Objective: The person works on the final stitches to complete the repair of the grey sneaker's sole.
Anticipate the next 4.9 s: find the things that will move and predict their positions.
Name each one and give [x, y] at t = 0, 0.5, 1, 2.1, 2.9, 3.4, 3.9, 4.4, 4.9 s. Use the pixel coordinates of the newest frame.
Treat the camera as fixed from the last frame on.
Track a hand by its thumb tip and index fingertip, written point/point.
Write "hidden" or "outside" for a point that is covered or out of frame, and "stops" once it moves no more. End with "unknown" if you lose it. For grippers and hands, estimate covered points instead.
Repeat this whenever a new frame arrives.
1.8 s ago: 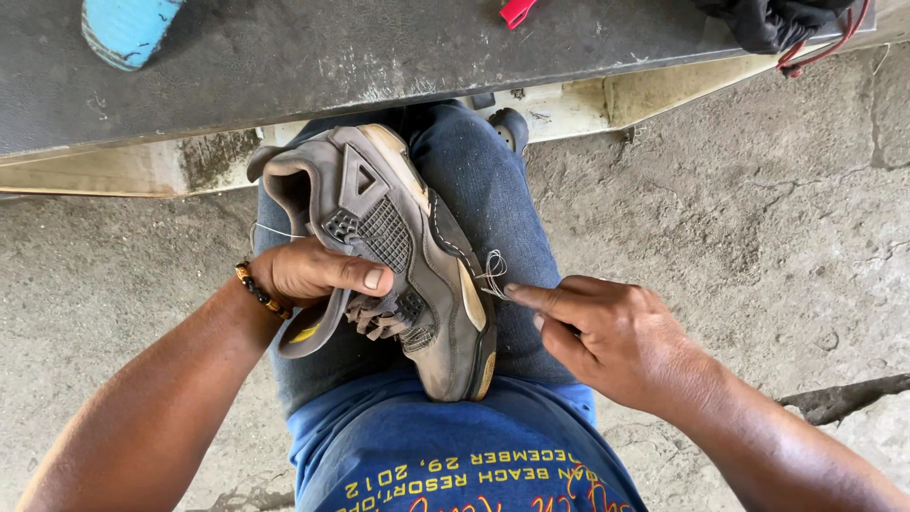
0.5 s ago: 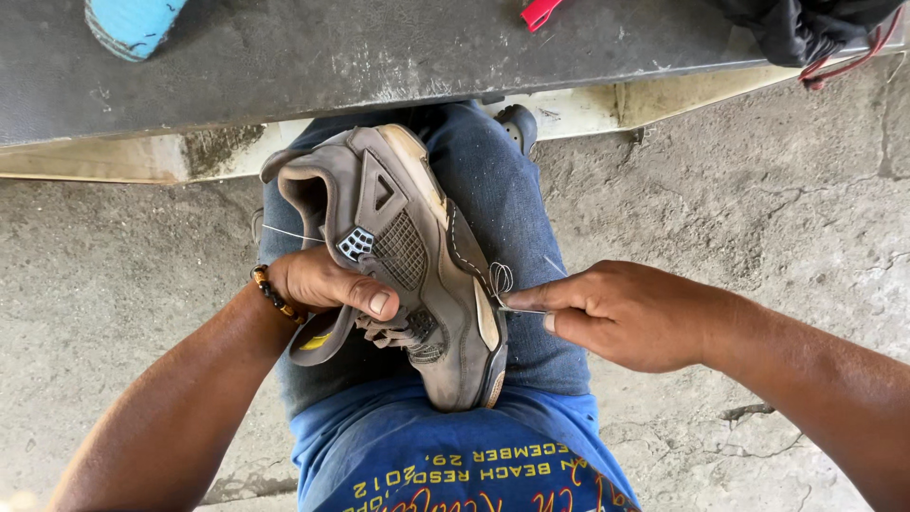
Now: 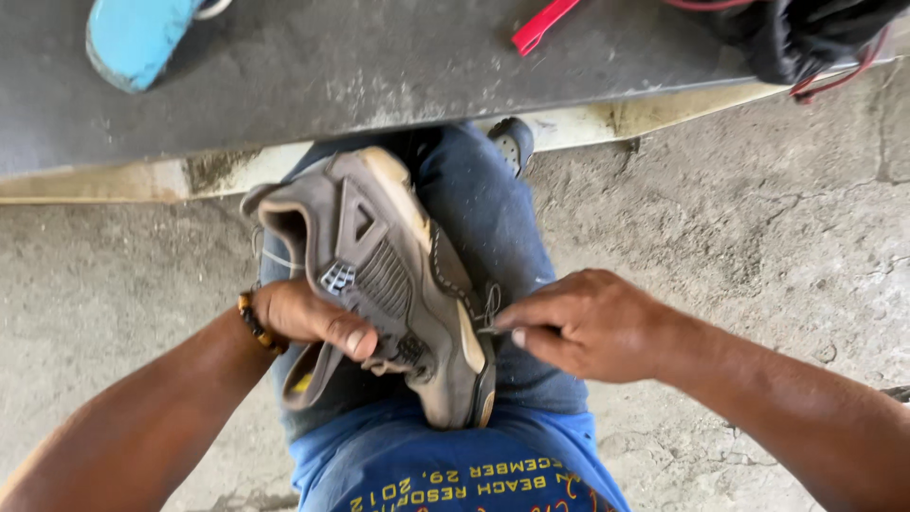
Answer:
grey sneaker: [391, 282] [387, 267] [392, 275] [411, 283] [400, 286] [405, 288] [404, 290] [410, 289] [410, 285]
metal stitching awl: [498, 331] [479, 331] hidden [519, 295] [520, 304] [522, 305] [519, 303] [511, 313] [514, 315]
white thread: [491, 304] [477, 306] [515, 288] [263, 296] [246, 261] [266, 241] [495, 285] [498, 284] [498, 278]
left hand: [389, 359]/[448, 309] [364, 350]/[428, 323] [384, 355]/[434, 324] [175, 297]/[182, 293] [171, 244]/[200, 242] [159, 233]/[169, 232] [269, 249]/[291, 244] [310, 233]/[328, 232] [332, 275]/[346, 274]
right hand: [519, 340]/[502, 342] [495, 355]/[516, 354] [501, 355]/[500, 348] [518, 318]/[525, 311] [513, 328]/[518, 317] [514, 323]/[518, 317] [516, 320]/[512, 312] [520, 332]/[537, 333] [524, 334]/[540, 335]

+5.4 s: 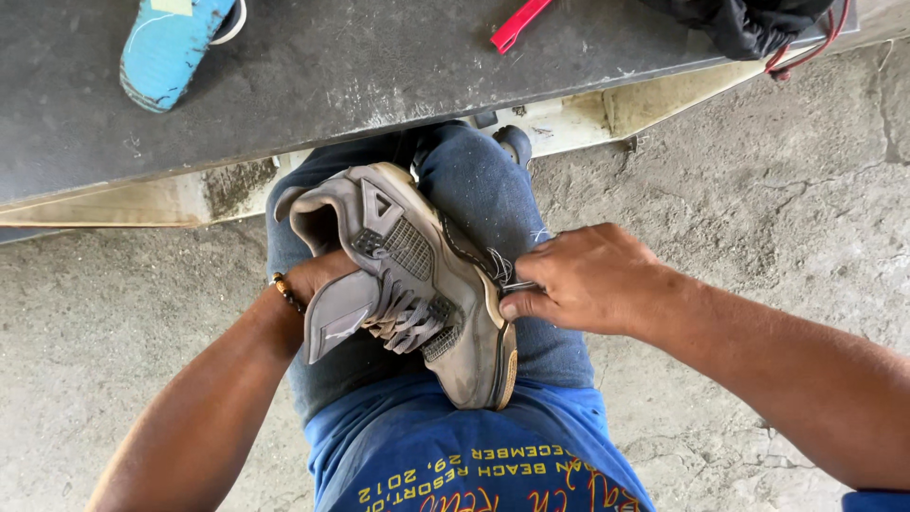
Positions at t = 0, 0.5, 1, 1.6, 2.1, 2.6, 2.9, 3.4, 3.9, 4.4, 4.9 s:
metal stitching awl: [520, 287] [511, 290] [522, 279] [610, 277] [514, 291] [510, 284] [522, 303] [521, 310] [539, 325] [539, 311] [522, 315]
white thread: [500, 267] [492, 268] [499, 270] [537, 274] [507, 270] [499, 270] [506, 285] [505, 286] [512, 302] [516, 294] [507, 294]
left hand: [355, 286]/[367, 286] [375, 285]/[386, 286] [392, 254]/[407, 258] [398, 263]/[410, 269] [260, 260]/[230, 296] [338, 293]/[339, 265] [354, 309]/[365, 279] [359, 327]/[354, 289] [359, 321]/[345, 298] [362, 312]/[352, 289] [355, 306]/[366, 271]
right hand: [496, 313]/[548, 306] [507, 308]/[526, 311] [504, 309]/[562, 308] [622, 277]/[599, 329] [486, 341]/[526, 342] [538, 298]/[516, 283] [552, 319]/[530, 305] [539, 325]/[525, 318] [558, 340]/[542, 339] [553, 332]/[543, 329] [529, 329]/[519, 325]

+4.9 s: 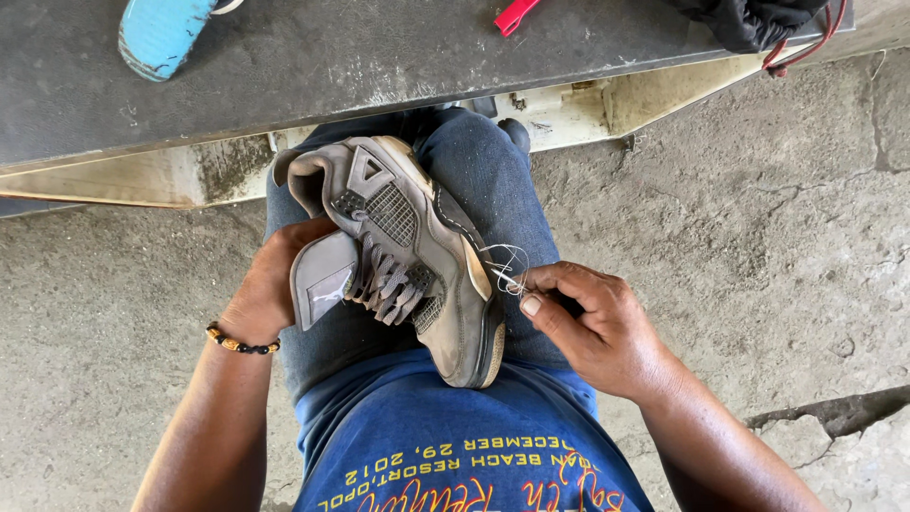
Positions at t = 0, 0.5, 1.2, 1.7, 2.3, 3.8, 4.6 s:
left hand: [353, 281]/[364, 247] [352, 281]/[356, 257] [351, 287]/[353, 266] [349, 287]/[351, 266] [352, 288]/[348, 268] [354, 287]/[354, 252] [356, 281]/[358, 248]
right hand: [527, 300]/[517, 298] [529, 310]/[518, 301] [521, 316]/[513, 302] [531, 314]/[527, 307] [525, 311]/[512, 303] [528, 310]/[512, 287] [503, 323]/[506, 311]

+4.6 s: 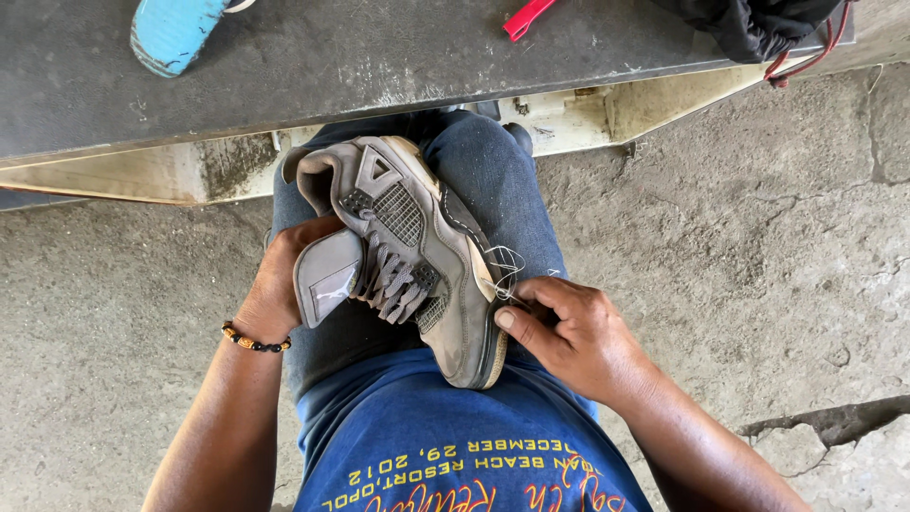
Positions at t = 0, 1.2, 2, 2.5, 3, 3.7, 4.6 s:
grey sneaker: [405, 255] [402, 254] [403, 254] [406, 252] [396, 238] stops
metal stitching awl: [512, 297] [513, 289] [510, 288] [513, 288] [503, 299] [517, 301] [531, 284]
white thread: [503, 270] [498, 258] [491, 258] [494, 256] [487, 273] [493, 270] [491, 255]
left hand: [360, 278]/[362, 246] [340, 261]/[346, 264] [364, 287]/[375, 240] [277, 225]/[254, 219] [397, 273]/[423, 232] [413, 256]/[435, 232] [405, 248]/[422, 229]
right hand: [507, 322]/[510, 311] [487, 320]/[502, 280] [483, 327]/[501, 290] [487, 323]/[503, 289] [479, 319]/[498, 281] [525, 322]/[512, 294] [549, 303]/[528, 277]

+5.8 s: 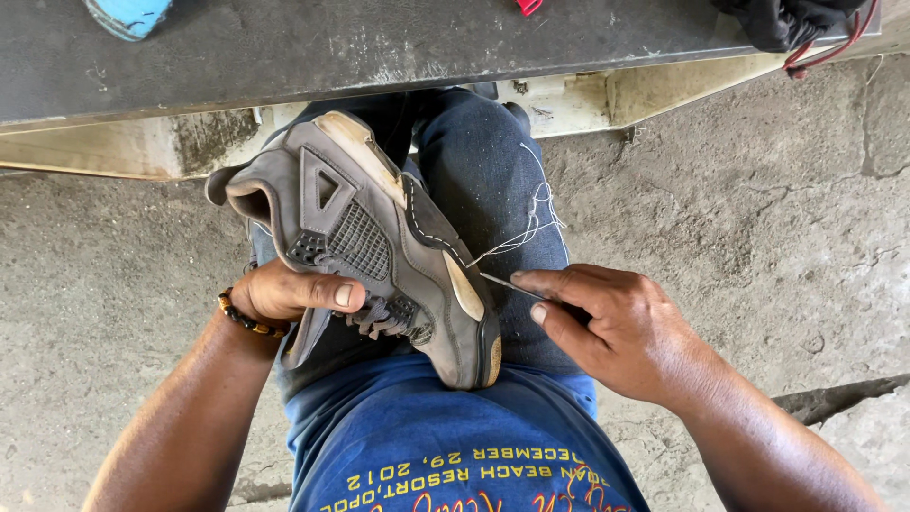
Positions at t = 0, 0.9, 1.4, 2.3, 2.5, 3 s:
metal stitching awl: [523, 290] [498, 278] [484, 282] [470, 287] [470, 288] [464, 275]
left hand: [363, 303]/[398, 273] [374, 301]/[409, 249] [368, 308]/[414, 263] [371, 325]/[391, 302] [382, 317]/[407, 284] [393, 314]/[427, 271]
right hand: [541, 314]/[517, 288] [539, 313]/[512, 281] [523, 297]/[493, 284] [496, 307]/[497, 301] [488, 302]/[495, 302] [465, 297]/[482, 293]

